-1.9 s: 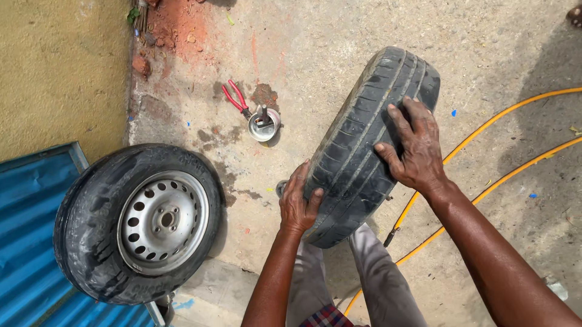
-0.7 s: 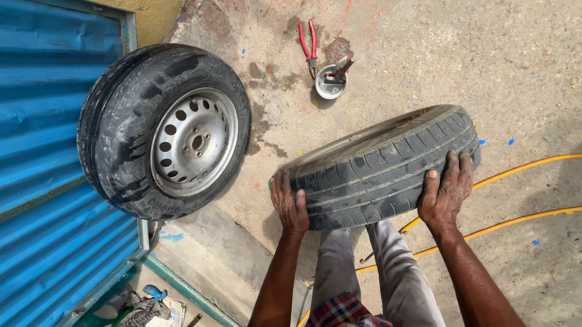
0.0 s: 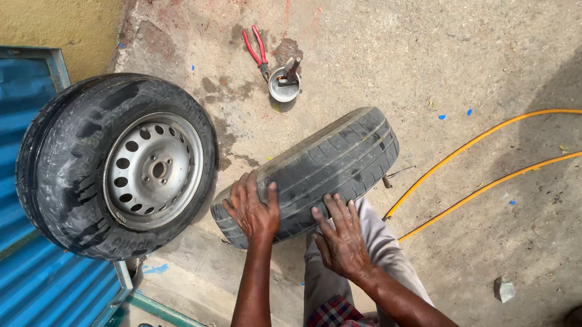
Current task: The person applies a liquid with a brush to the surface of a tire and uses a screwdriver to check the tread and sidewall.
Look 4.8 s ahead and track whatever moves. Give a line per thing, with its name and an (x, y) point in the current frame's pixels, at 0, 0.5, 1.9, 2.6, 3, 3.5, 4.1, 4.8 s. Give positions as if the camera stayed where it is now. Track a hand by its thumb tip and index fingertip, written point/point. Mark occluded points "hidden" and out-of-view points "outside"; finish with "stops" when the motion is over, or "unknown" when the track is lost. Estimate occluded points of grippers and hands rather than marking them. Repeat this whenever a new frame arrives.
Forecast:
worn grey tire on rim: (306, 177) (316, 182) (391, 190) (423, 174) (424, 171) (443, 166) (429, 159) (422, 155)
left hand: (275, 182)/(256, 171) (243, 199)/(228, 191) (367, 171)/(347, 172) (413, 186)/(385, 167) (404, 187)/(380, 170) (402, 172)/(387, 165) (387, 165)/(382, 157) (382, 159)/(377, 153)
right hand: (317, 232)/(317, 205) (317, 265)/(311, 245) (426, 230)/(404, 215) (410, 239)/(386, 229) (422, 235)/(401, 226) (412, 206)/(429, 179) (414, 182)/(430, 147) (401, 210)/(414, 168)

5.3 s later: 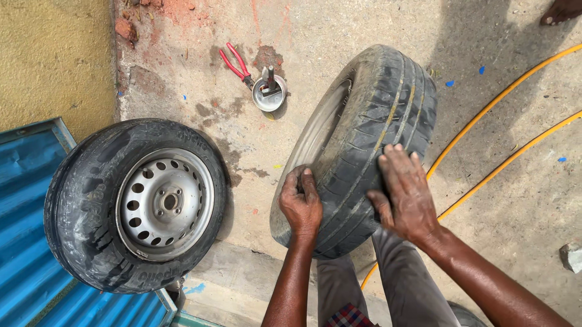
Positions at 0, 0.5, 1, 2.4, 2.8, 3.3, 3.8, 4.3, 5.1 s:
worn grey tire on rim: (356, 150) (371, 157) (363, 181) (374, 175) (371, 181) (333, 176) (292, 162) (286, 152) (289, 173)
paintbrush with red handle: (271, 82) (271, 82) (271, 82) (271, 82) (271, 82) (271, 82) (271, 82) (279, 56) (274, 73)
left hand: (308, 174)/(307, 169) (305, 181)/(304, 180) (337, 191)/(314, 182) (330, 194)/(312, 187) (329, 193)/(311, 187) (338, 198)/(298, 181) (321, 189)/(280, 178) (320, 183)/(283, 170) (318, 184)/(279, 170)
right hand: (372, 198)/(385, 163) (370, 216)/(384, 175) (344, 265)/(343, 240) (400, 230)/(406, 200) (401, 236)/(383, 215) (366, 210)/(370, 169) (290, 55)/(285, 33) (275, 57)/(274, 45) (277, 71)/(277, 63)

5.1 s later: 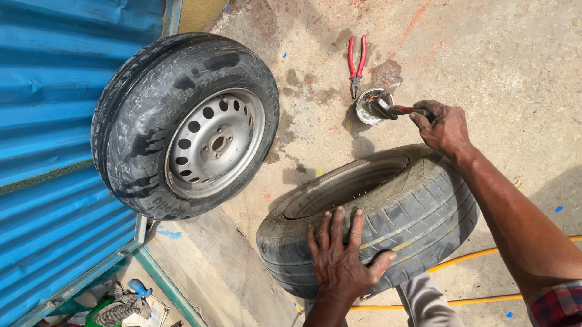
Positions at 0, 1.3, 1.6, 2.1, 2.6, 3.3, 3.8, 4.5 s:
worn grey tire on rim: (367, 222) (348, 233) (348, 234) (349, 233) (348, 233) (352, 218) (353, 187) (343, 220)
paintbrush with red handle: (398, 110) (456, 290) (453, 291) (452, 289) (460, 290) (425, 103) (407, 84) (407, 84)
left hand: (392, 256)/(357, 211) (360, 228)/(345, 197) (360, 227)/(346, 197) (361, 227)/(346, 196) (362, 228)/(346, 197) (363, 228)/(347, 197) (361, 219)/(344, 191) (374, 228)/(355, 194)
right hand: (412, 115)/(416, 106) outside outside outside outside (447, 119)/(449, 108) (405, 76)/(404, 69) (410, 267)/(439, 248)

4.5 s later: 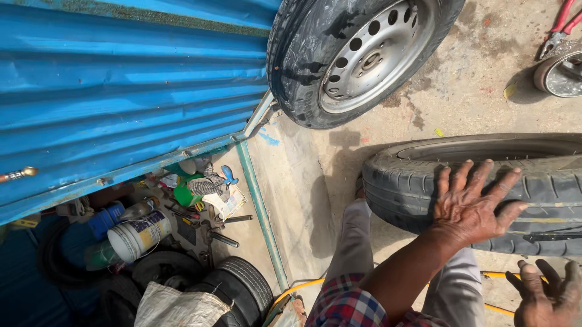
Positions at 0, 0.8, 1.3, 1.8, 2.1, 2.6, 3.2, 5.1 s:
worn grey tire on rim: (482, 193) (510, 259) (480, 305) (404, 260) (384, 251) (364, 239) (337, 247) hidden
left hand: (525, 214)/(517, 172) (448, 251)/(447, 210) (402, 292)/(415, 242) (351, 262)/(371, 225) (324, 249)/(348, 214) (314, 237)/(340, 212) (312, 250)/(335, 224) (230, 177)/(233, 171)
right hand: (525, 271)/(566, 267) (426, 279)/(489, 296) outside/(405, 288) (371, 293)/(376, 266) (349, 280)/(358, 255) (351, 272)/(359, 250) (340, 284)/(351, 263) unknown

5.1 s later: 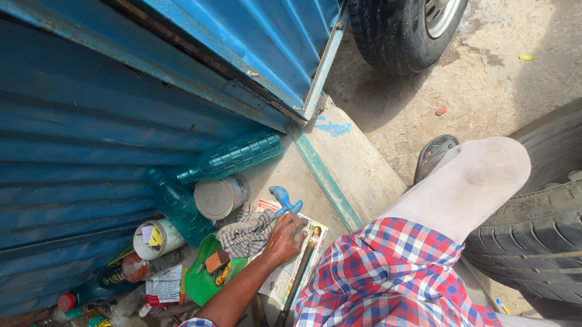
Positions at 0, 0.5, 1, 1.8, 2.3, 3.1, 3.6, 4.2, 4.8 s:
worn grey tire on rim: hidden (564, 226) outside outside outside outside outside outside outside
blue T-handle screwdriver: (284, 204) (283, 215) (353, 254) outside outside outside outside outside outside
left hand: (304, 234)/(305, 222) (293, 234)/(287, 207) unknown

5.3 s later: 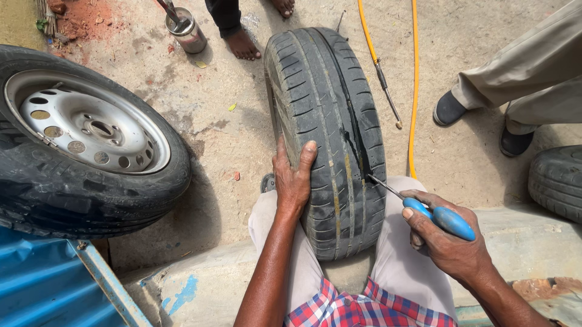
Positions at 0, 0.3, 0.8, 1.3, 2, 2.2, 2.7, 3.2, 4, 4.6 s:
worn grey tire on rim: (326, 144) (324, 150) (325, 138) (325, 143) (327, 137) (329, 139) (322, 138) (321, 142) (333, 135) (337, 143)
blue T-handle screwdriver: (422, 209) (425, 175) (423, 199) (423, 154) (433, 171) (417, 141) (351, 109) (354, 109) (420, 191) (404, 207)
left hand: (312, 149)/(285, 138) (311, 150)/(284, 138) (311, 147)/(282, 139) (309, 149)/(280, 139) (318, 151)/(281, 140) (318, 148)/(282, 138) (314, 147)/(279, 137) (314, 148)/(279, 138) (360, 178)/(359, 163) (358, 181)/(356, 165)
right hand: (405, 215)/(401, 201) (411, 185)/(407, 181) (412, 209)/(406, 197) (412, 163)/(408, 162) (412, 178)/(410, 174) (404, 156)/(404, 153) (364, 141)/(380, 132) (365, 139)/(374, 132) (415, 194)/(406, 183) (397, 207)/(397, 192)

